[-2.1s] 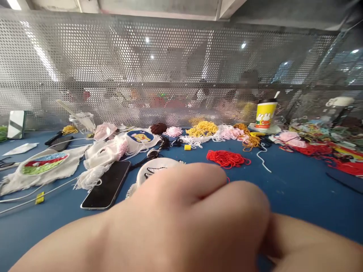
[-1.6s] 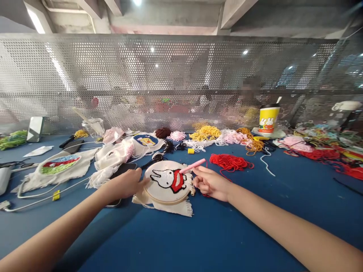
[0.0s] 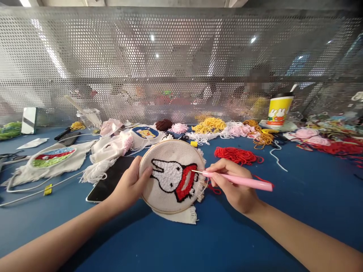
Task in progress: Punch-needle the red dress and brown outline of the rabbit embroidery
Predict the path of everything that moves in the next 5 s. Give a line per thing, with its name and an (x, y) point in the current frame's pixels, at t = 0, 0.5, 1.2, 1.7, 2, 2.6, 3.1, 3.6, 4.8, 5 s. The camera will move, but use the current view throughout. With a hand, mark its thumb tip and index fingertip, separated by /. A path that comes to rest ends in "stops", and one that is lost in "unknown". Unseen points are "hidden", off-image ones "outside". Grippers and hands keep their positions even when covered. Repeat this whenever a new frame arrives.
pink punch needle: (237, 180) (239, 183) (238, 176) (230, 187) (229, 184) (223, 189) (246, 187) (240, 185) (231, 193) (228, 186)
left hand: (152, 166)/(152, 161) (153, 166)/(153, 162) (153, 166)/(153, 160) (153, 167)/(152, 161) (152, 167)/(152, 164) (154, 170)/(151, 171) (154, 168)/(152, 168) (154, 167)/(154, 163) (154, 168)/(150, 170) (154, 168)/(151, 169)
right hand: (211, 173)/(209, 176) (213, 175)/(214, 181) (207, 172)/(209, 173) (203, 178)/(203, 178) (203, 177)/(206, 182) (195, 182)/(198, 183) (208, 175)/(210, 179) (206, 174)/(209, 178) (203, 179)/(204, 183) (202, 177)/(199, 180)

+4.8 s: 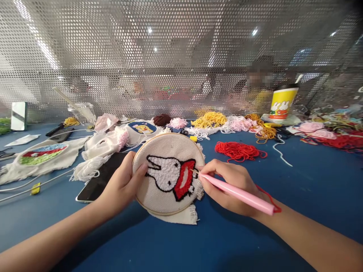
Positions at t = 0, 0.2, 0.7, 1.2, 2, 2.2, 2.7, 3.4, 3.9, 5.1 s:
pink punch needle: (235, 192) (232, 183) (219, 194) (200, 201) (245, 184) (243, 192) (238, 170) (245, 167) (242, 194) (215, 192)
right hand: (203, 176)/(204, 181) (202, 174)/(198, 177) (197, 177)/(194, 180) (193, 178)/(186, 180) (209, 178)/(208, 176) (209, 177)/(206, 179) (207, 174)/(205, 174) (212, 169)/(210, 170) (211, 177)/(206, 181) (199, 176)/(194, 177)

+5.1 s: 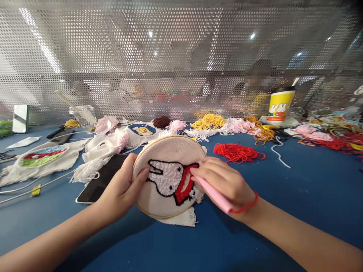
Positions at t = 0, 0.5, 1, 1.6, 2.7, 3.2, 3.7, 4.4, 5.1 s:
wooden embroidery hoop with rabbit design: (169, 177) (171, 178) (171, 178) (171, 178) (173, 185) stops
pink punch needle: (212, 193) (248, 174) (245, 182) (236, 184) (221, 185) (247, 182) (252, 185) (242, 198) (244, 184)
left hand: (149, 169)/(145, 171) (150, 165)/(146, 169) (150, 165)/(148, 167) (150, 165)/(148, 167) (159, 192)/(157, 174) (159, 184)/(158, 169) (158, 184)/(157, 167) stops
right hand: (196, 177)/(192, 178) (211, 172)/(212, 172) (209, 177)/(208, 177) (206, 178)/(202, 179) (195, 178)/(191, 176) (205, 176)/(211, 175) (208, 179)/(213, 178) (208, 183)/(207, 186) (211, 182)/(205, 186)

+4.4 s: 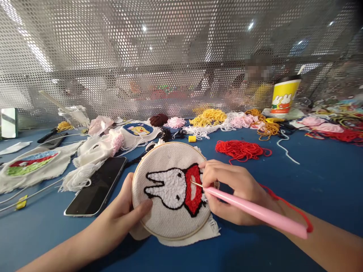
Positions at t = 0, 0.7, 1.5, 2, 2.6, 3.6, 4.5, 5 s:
pink punch needle: (254, 210) (255, 192) (239, 183) (243, 213) (239, 172) (225, 187) (223, 200) (248, 170)
left hand: (153, 193)/(152, 169) (154, 194)/(152, 170) (152, 199)/(151, 175) (149, 212)/(151, 180) (152, 193)/(154, 167) (153, 195)/(152, 167) (152, 199)/(154, 170) (153, 193)/(152, 163)
right hand: (211, 190)/(210, 195) (214, 189)/(208, 195) (201, 188)/(199, 189) (197, 192)/(201, 198) (205, 181)/(207, 189) (197, 191)/(202, 196) (193, 194)/(204, 202) (209, 178)/(218, 191)

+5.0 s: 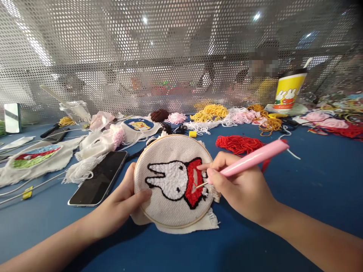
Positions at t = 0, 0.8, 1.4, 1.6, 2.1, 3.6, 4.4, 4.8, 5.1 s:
pink punch needle: (247, 161) (235, 195) (233, 198) (225, 213) (222, 208) (224, 196) (251, 177) (253, 180) (251, 198)
left hand: (153, 184)/(152, 156) (153, 186)/(154, 165) (153, 187)/(154, 164) (153, 186)/(150, 158) (152, 187)/(151, 158) (151, 187)/(151, 160) (150, 189)/(154, 164) stops
right hand: (208, 169)/(216, 182) (193, 194)/(207, 197) (191, 190)/(208, 200) (191, 199)/(199, 204) (188, 201)/(196, 199) (197, 197)/(198, 200) (207, 187)/(217, 196) (207, 188)/(217, 197) (208, 196)/(214, 207)

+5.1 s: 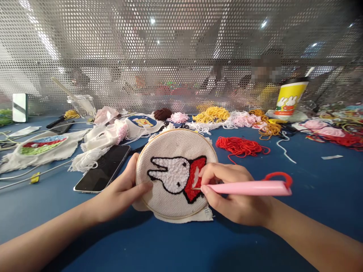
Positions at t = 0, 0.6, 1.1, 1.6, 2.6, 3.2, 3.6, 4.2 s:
pink punch needle: (245, 188) (267, 205) (252, 243) (221, 217) (236, 168) (232, 196) (212, 200) (247, 169)
bundle of red yarn: (240, 146) (240, 146) (240, 146) (229, 148) stops
loose strand of white yarn: (284, 150) (284, 150) (284, 150) (255, 151) (247, 163) stops
left hand: (153, 177)/(157, 155) (152, 178)/(157, 156) (152, 183)/(156, 157) (151, 184)/(155, 160) (151, 176)/(154, 149) (153, 179)/(156, 153) (152, 182)/(155, 156) (154, 176)/(157, 155)
right hand: (206, 186)/(211, 195) (220, 191)/(217, 201) (208, 199)/(214, 214) (190, 196)/(194, 195) (206, 174)/(209, 182) (199, 185)/(204, 193) (189, 190)/(199, 194) (210, 171)/(214, 180)

